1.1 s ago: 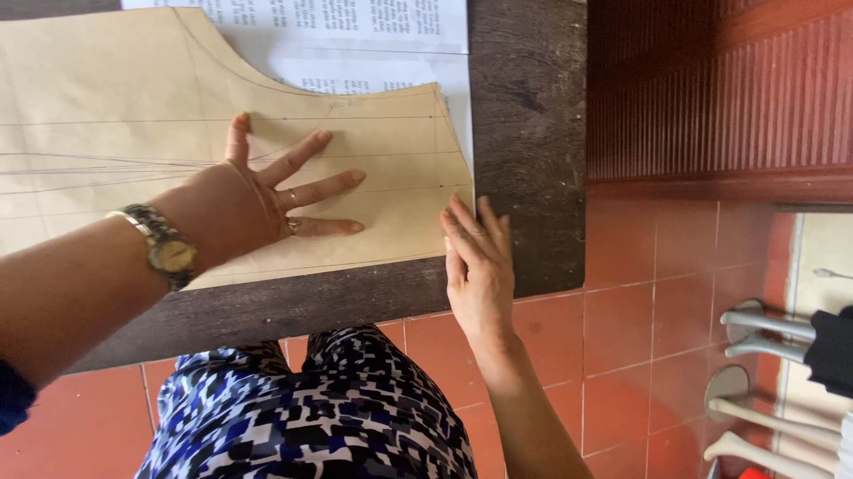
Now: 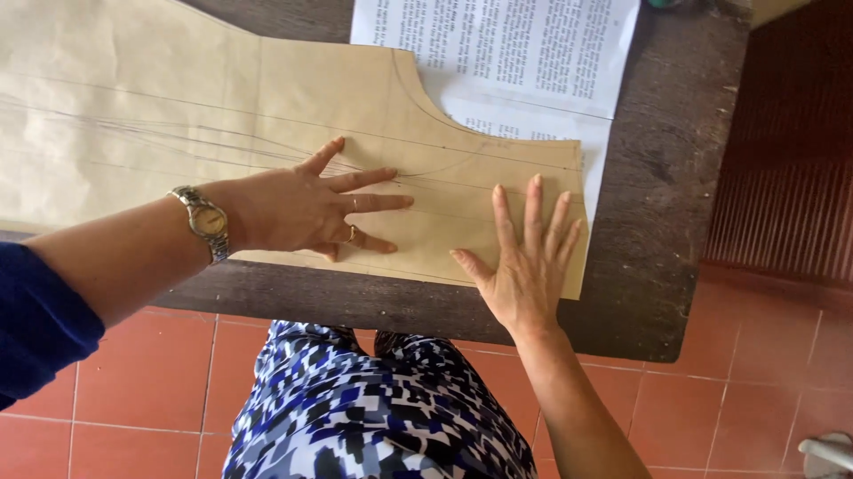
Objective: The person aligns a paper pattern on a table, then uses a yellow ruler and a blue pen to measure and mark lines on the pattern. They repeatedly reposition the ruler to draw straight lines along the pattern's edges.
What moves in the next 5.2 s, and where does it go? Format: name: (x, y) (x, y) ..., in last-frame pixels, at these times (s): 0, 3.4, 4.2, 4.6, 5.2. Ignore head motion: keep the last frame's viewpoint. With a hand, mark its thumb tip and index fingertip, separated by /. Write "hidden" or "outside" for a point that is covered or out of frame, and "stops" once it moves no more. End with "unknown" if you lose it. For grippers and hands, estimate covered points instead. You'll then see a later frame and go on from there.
dark wooden bar: hidden outside (322, 172) (315, 174) (315, 170)
left hand: (328, 260)/(392, 252) outside (368, 222)/(426, 173) (349, 205)/(406, 168) (381, 177)/(390, 152)
right hand: (454, 254)/(499, 189) (466, 203)/(505, 145) (457, 252)/(504, 178) (462, 250)/(508, 179) (487, 235)/(509, 181)

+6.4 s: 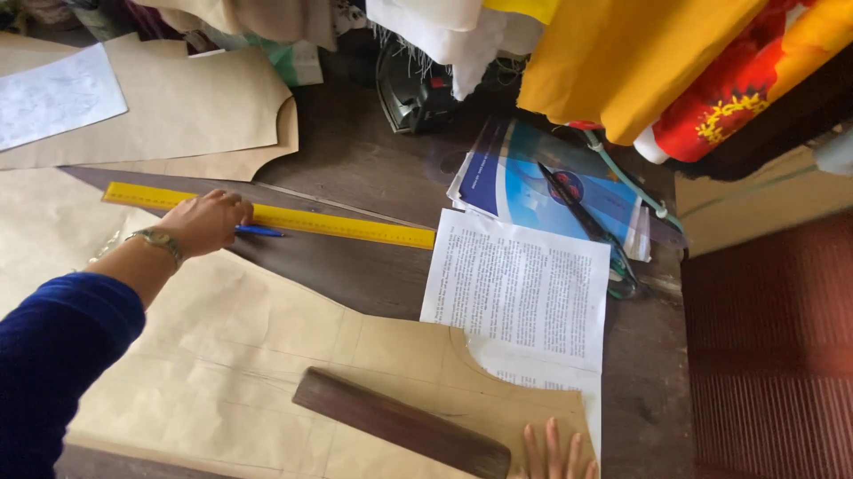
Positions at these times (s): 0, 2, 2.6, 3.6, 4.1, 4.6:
yellow ruler: (277, 217) hidden (498, 386) (504, 431) (503, 438) (501, 439)
blue pen: (243, 229) outside outside outside outside outside
left hand: (229, 232)/(246, 223) (538, 276)/(528, 258) (553, 419)/(543, 423) (558, 449)/(576, 414) stops
right hand: (516, 465)/(528, 428) outside/(573, 476) outside outside outside outside

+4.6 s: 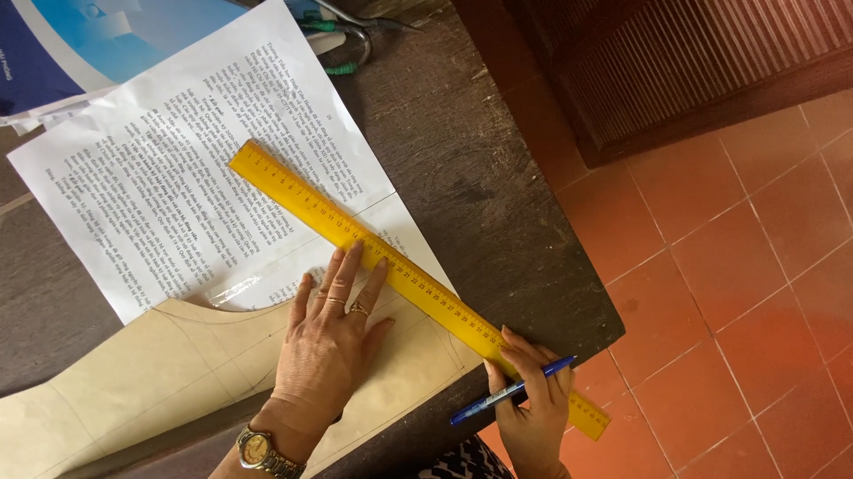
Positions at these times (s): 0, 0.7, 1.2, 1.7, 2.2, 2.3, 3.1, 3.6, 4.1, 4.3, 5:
yellow ruler: (417, 286) (410, 282) (410, 281) (416, 284) (409, 280) (407, 279) (405, 278) (412, 278) (411, 287) (397, 290) (408, 285)
blue pen: (513, 389) (512, 389) (511, 388) (513, 386) (571, 397) (581, 371) (513, 326) (517, 325) (434, 268) (391, 234) (279, 151)
left hand: (388, 322)/(382, 262) (388, 322)/(383, 263) (389, 322)/(382, 263) (389, 319)/(384, 261) (410, 311)/(382, 259) (415, 311)/(382, 258) (434, 302)/(376, 247) (429, 298)/(379, 249) (435, 295)/(377, 253) (421, 291)/(377, 254) (404, 296)/(389, 258)
right hand: (487, 366)/(499, 352) (486, 366)/(498, 350) (485, 364)/(498, 349) (488, 363)/(499, 349) (547, 360)/(536, 315) (550, 338)/(524, 304) (479, 318)/(473, 303) (482, 318)/(479, 308) (397, 261)/(389, 249) (356, 230)/(348, 221) (255, 162)/(242, 143)

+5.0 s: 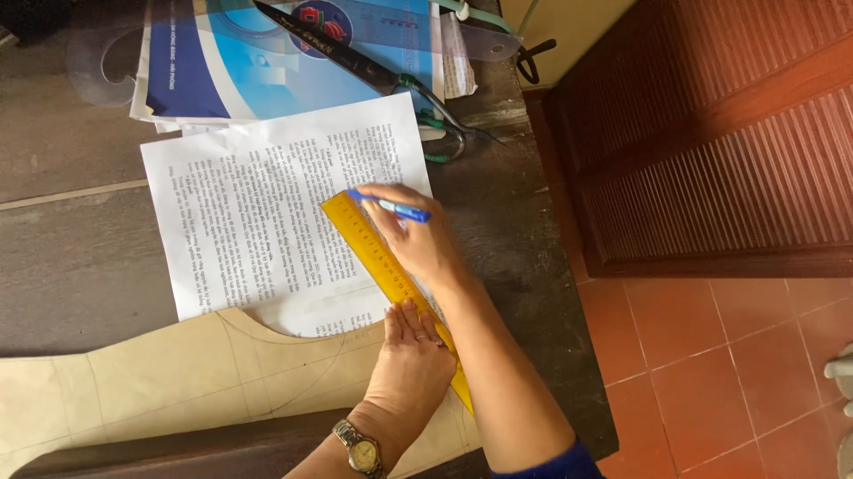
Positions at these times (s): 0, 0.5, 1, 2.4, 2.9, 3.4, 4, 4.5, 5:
yellow ruler: (437, 343) (436, 345) (438, 338) (448, 341) (452, 346) (463, 360) (465, 366) (495, 352) (500, 351)
blue pen: (388, 205) (468, 315) (415, 243) (530, 377) (555, 435) (523, 435) (522, 435) (538, 425) (542, 423)
left hand: (431, 352)/(426, 314) (433, 347)/(425, 313) (448, 348)/(429, 312) (453, 343)/(429, 312) (431, 343)/(429, 303) (444, 365)/(431, 312) (411, 425)/(433, 382) (382, 440)/(445, 376) (393, 430)/(440, 369)
right hand: (367, 209)/(359, 190) (449, 315)/(433, 293) (394, 243)/(383, 221) (503, 370)/(493, 360) (538, 422)/(529, 397) (490, 422)/(506, 398) (487, 424)/(503, 403) (508, 412)/(525, 391) (513, 408)/(530, 389)

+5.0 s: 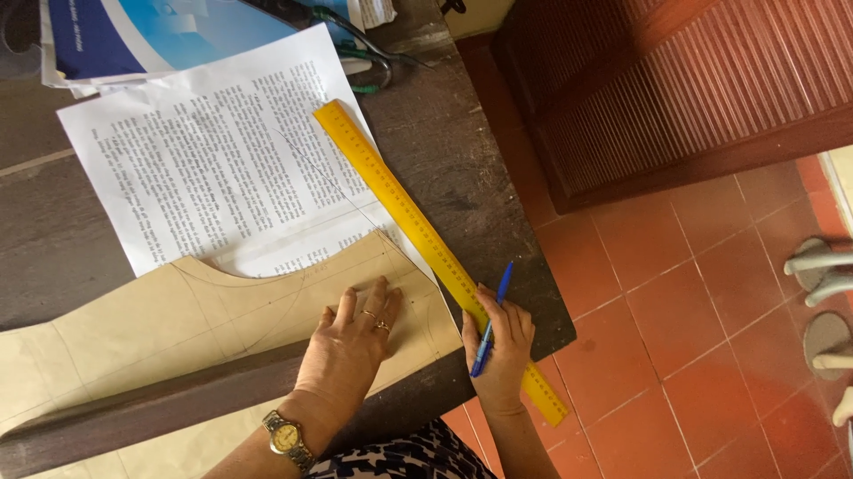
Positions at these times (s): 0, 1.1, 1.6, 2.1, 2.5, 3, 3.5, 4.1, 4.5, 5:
yellow ruler: (440, 258) (434, 250) (434, 250) (434, 250) (434, 250) (439, 260) (453, 264) (403, 297) stops
blue pen: (492, 321) (496, 316) (496, 316) (495, 316) (502, 309) (479, 307) (495, 316) (445, 346) stops
left hand: (361, 355)/(395, 291) (363, 342)/(431, 290) (364, 341)/(431, 290) (366, 337)/(432, 290) (366, 336)/(422, 283) (368, 336)/(393, 286) (348, 323)/(383, 282) (358, 324)/(379, 289) (358, 295)/(352, 259) (339, 254)/(312, 187)
right hand: (465, 313)/(477, 293) (470, 303)/(468, 297) (470, 302)/(469, 296) (468, 303)/(466, 299) (487, 290)/(481, 274) (478, 319)/(467, 275) (500, 319)/(477, 278) (425, 341)/(425, 313) (422, 331)/(422, 315) (427, 330)/(426, 317)

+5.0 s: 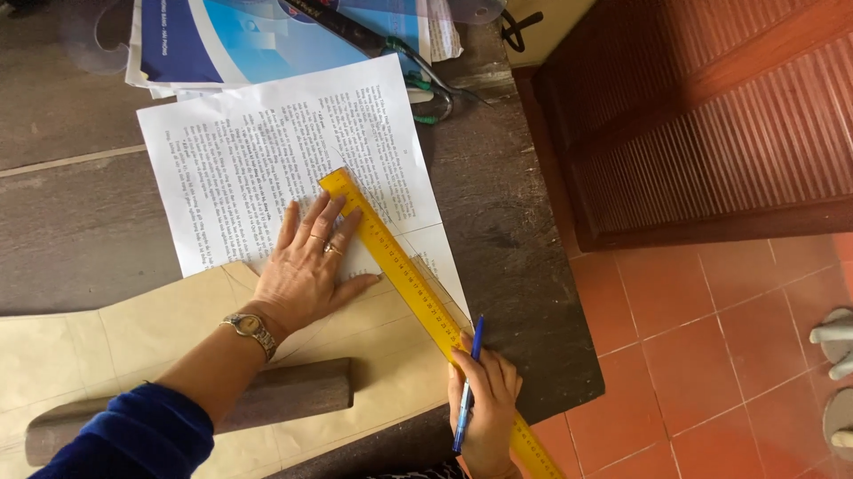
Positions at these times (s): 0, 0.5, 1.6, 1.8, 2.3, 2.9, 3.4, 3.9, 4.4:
yellow ruler: (440, 327) (445, 314) (447, 302) (446, 301) (446, 299) (444, 297) (446, 300) (443, 300) (436, 307)
blue pen: (468, 386) (481, 386) (472, 364) (472, 364) (472, 363) (472, 362) (473, 360) (481, 308) (397, 130)
left hand: (375, 278)/(358, 209) (374, 279)/(374, 223) (373, 275)/(383, 231) stops
right hand: (452, 367)/(452, 353) (462, 365)/(467, 353) (447, 341)/(461, 331) (446, 341)/(461, 331) (446, 341)/(461, 331) (445, 340)/(462, 329) (447, 338)/(462, 329) (467, 296)/(465, 278) (365, 145)/(366, 153)

